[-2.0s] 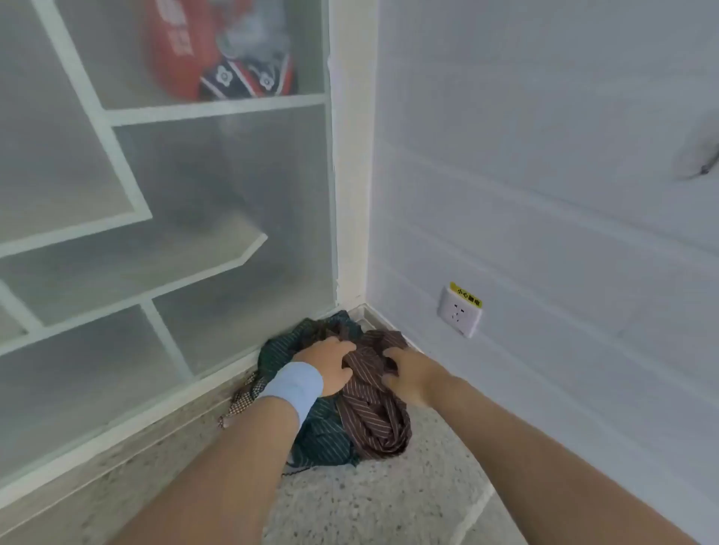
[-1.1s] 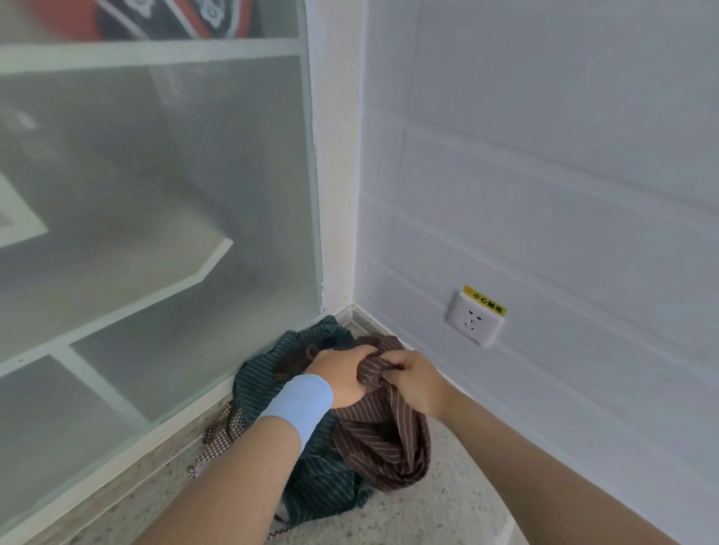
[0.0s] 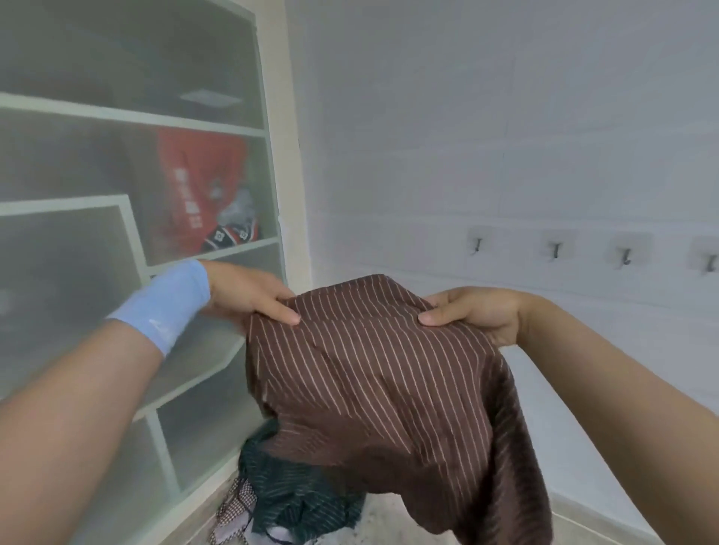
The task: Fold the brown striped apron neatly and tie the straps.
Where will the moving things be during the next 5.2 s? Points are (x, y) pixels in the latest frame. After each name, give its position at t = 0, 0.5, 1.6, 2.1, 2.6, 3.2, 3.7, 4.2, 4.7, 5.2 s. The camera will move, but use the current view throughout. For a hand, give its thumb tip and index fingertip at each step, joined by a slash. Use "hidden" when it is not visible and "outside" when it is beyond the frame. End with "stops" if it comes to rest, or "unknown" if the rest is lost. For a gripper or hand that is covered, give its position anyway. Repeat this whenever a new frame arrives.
brown striped apron: (388, 399) (362, 443) (375, 532) (386, 541) (381, 526) outside outside outside outside outside
green striped apron: (294, 494) (294, 494) (294, 494) (294, 494) (294, 494) (294, 494) (297, 463) (304, 464) (316, 443) (323, 422)
left hand: (298, 327)/(301, 332) (324, 370)/(317, 365) outside/(352, 527) (362, 462)/(364, 462) (351, 451)/(351, 450) (343, 510)/(347, 516) (311, 470)/(318, 453) (300, 482)/(304, 486) (325, 479)/(322, 473) (363, 462)/(361, 462)
right hand: (418, 326)/(405, 336) (414, 361)/(424, 372) outside/(420, 514) (406, 471)/(401, 468) (393, 444)/(384, 435) (410, 499)/(402, 496) (373, 469)/(361, 470) (363, 492)/(370, 489) (345, 478)/(345, 474) (393, 453)/(385, 455)

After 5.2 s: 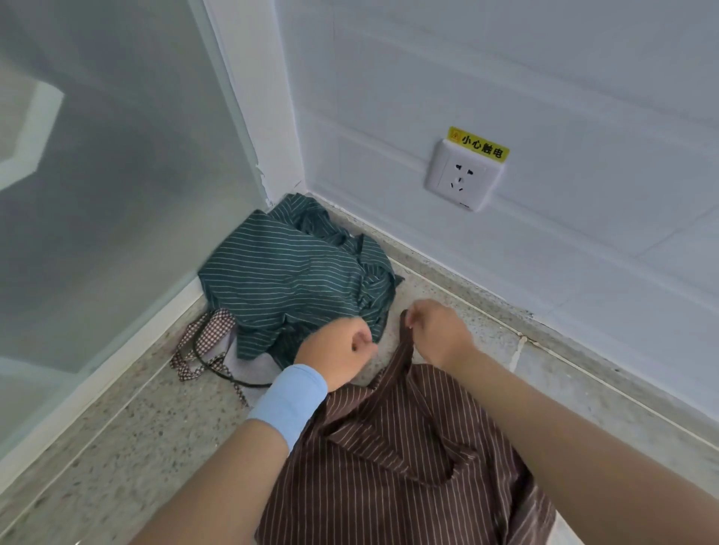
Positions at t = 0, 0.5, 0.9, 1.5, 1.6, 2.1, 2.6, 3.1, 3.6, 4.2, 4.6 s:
brown striped apron: (399, 466) (388, 479) (404, 507) (402, 491) (400, 485) (418, 433) (396, 417) (450, 461) (437, 454) (431, 415) (433, 386)
left hand: (375, 343)/(370, 339) (312, 364)/(324, 367) (411, 445)/(410, 372) (348, 387)/(356, 373) (329, 387)/(332, 381) (329, 321)/(336, 306) (457, 467)/(456, 436) (425, 475)/(441, 453) outside/(360, 540) (366, 416)/(392, 397) (396, 475)/(392, 442)
right hand: (423, 322)/(409, 326) (419, 381)/(406, 371) (437, 438)/(413, 440) (464, 383)/(454, 350) (457, 385)/(452, 363) (493, 313)/(484, 306) (506, 425)/(521, 450) (567, 432)/(564, 377) outside/(389, 535) (464, 425)/(444, 399) (418, 451)/(414, 444)

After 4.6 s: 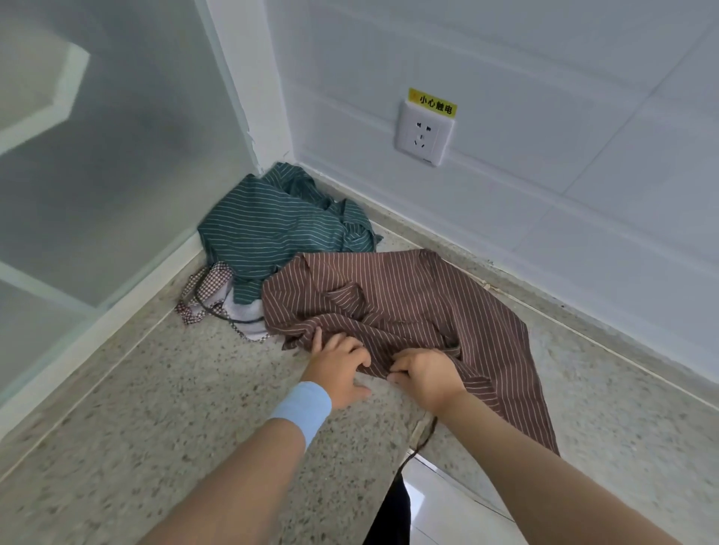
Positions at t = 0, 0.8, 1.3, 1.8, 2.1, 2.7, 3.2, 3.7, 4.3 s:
brown striped apron: (404, 320) (433, 428) (366, 440) (367, 400) (373, 395) (346, 395) (328, 394) (337, 412) (357, 415)
left hand: (371, 389)/(368, 365) (336, 357)/(355, 364) (303, 416)/(323, 414) (324, 333)/(341, 313) (325, 334)/(341, 323) (270, 301)/(275, 271) (245, 313)/(229, 318) (240, 309)/(226, 325) (297, 324)/(301, 301)
right hand: (390, 371)/(388, 369) (377, 363)/(380, 379) (370, 405)/(360, 387) (360, 348)/(352, 342) (356, 338)/(355, 351) (341, 299)/(316, 256) (321, 273)/(311, 271) (293, 372)/(297, 343) (352, 294)/(370, 290)

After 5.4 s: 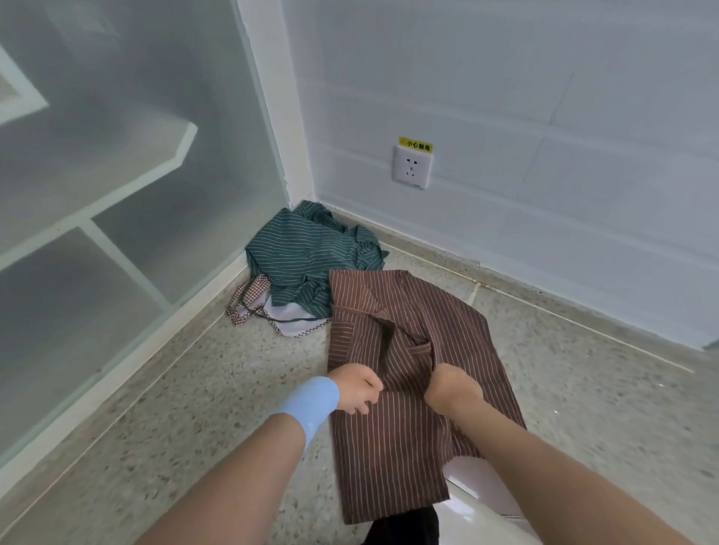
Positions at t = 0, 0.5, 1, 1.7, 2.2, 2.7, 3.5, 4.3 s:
brown striped apron: (404, 382) (396, 366) (393, 353) (393, 349) (379, 347) (376, 335) (384, 332) (394, 348)
left hand: (377, 394)/(384, 391) (342, 319)/(348, 302) (326, 266)/(330, 266) (349, 279)/(339, 276) (307, 288)/(309, 286) (315, 258)/(310, 247) (325, 254)/(325, 257) (331, 362)/(334, 351)
right hand: (437, 391)/(438, 386) (360, 319)/(353, 301) (406, 268)/(402, 278) (368, 297)/(368, 283) (351, 289)/(348, 262) (372, 270)/(380, 278) (374, 259)/(376, 261) (399, 362)/(408, 372)

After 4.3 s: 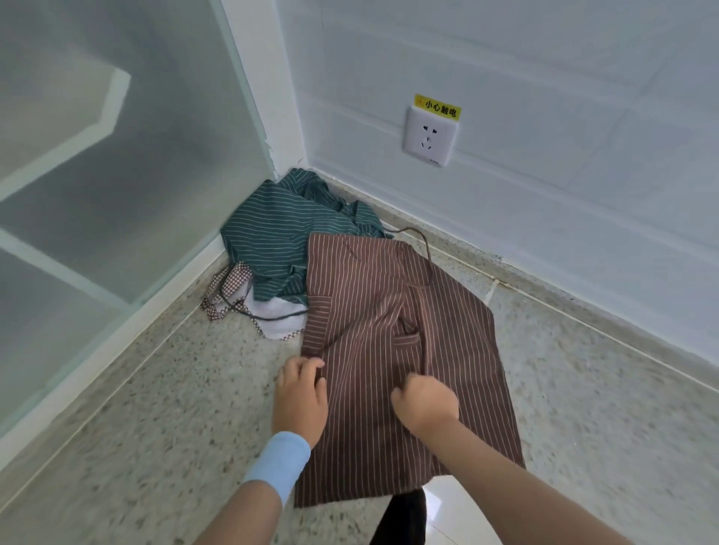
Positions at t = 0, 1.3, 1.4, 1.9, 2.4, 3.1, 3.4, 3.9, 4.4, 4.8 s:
brown striped apron: (393, 365) (388, 380) (389, 374) (386, 359) (390, 366) (398, 376) (403, 386) (364, 394) (343, 390) (350, 386)
left hand: (319, 381)/(322, 367) (337, 332)/(343, 329) (339, 299)/(348, 286) (310, 277)/(299, 251) (345, 343)/(341, 308) (412, 479)/(427, 413) (443, 440)/(435, 401) (354, 432)/(345, 417) (312, 422)/(299, 420) (346, 394)/(350, 364)
right hand: (398, 384)/(408, 395) (408, 334)/(396, 322) (405, 304)/(395, 290) (400, 266)/(398, 256) (389, 338)/(391, 304) (496, 422)/(524, 417) (494, 420)/(494, 425) (362, 432)/(349, 439) (387, 383)/(374, 361) (403, 355)/(417, 343)

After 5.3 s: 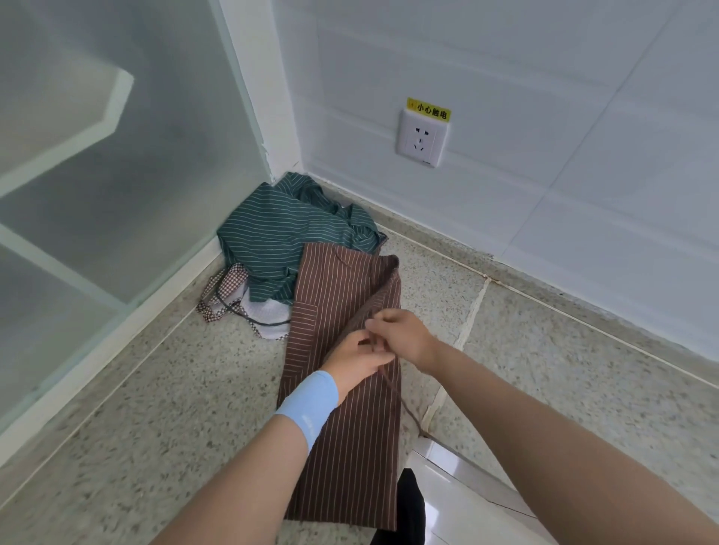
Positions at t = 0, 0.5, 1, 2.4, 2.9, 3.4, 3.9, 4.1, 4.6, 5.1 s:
brown striped apron: (348, 388) (338, 374) (341, 358) (334, 377) (331, 381) (323, 388) (324, 390) (345, 439) (371, 388) (371, 359)
left hand: (396, 354)/(389, 341) (253, 284)/(247, 292) (319, 292)/(308, 295) (298, 390)/(301, 397) (280, 412)/(276, 410) (276, 457)/(281, 429) (334, 541)/(323, 458) (305, 513)/(307, 498) (338, 343)/(336, 331) (377, 388)/(374, 353)
right hand: (370, 324)/(374, 337) (362, 323)/(355, 295) (355, 311)/(356, 282) (364, 400)/(359, 358) (349, 429)/(347, 380) (365, 463)/(338, 418) (340, 475)/(344, 487) (368, 460)/(378, 481) (411, 340)/(413, 356) (412, 342)/(401, 315)

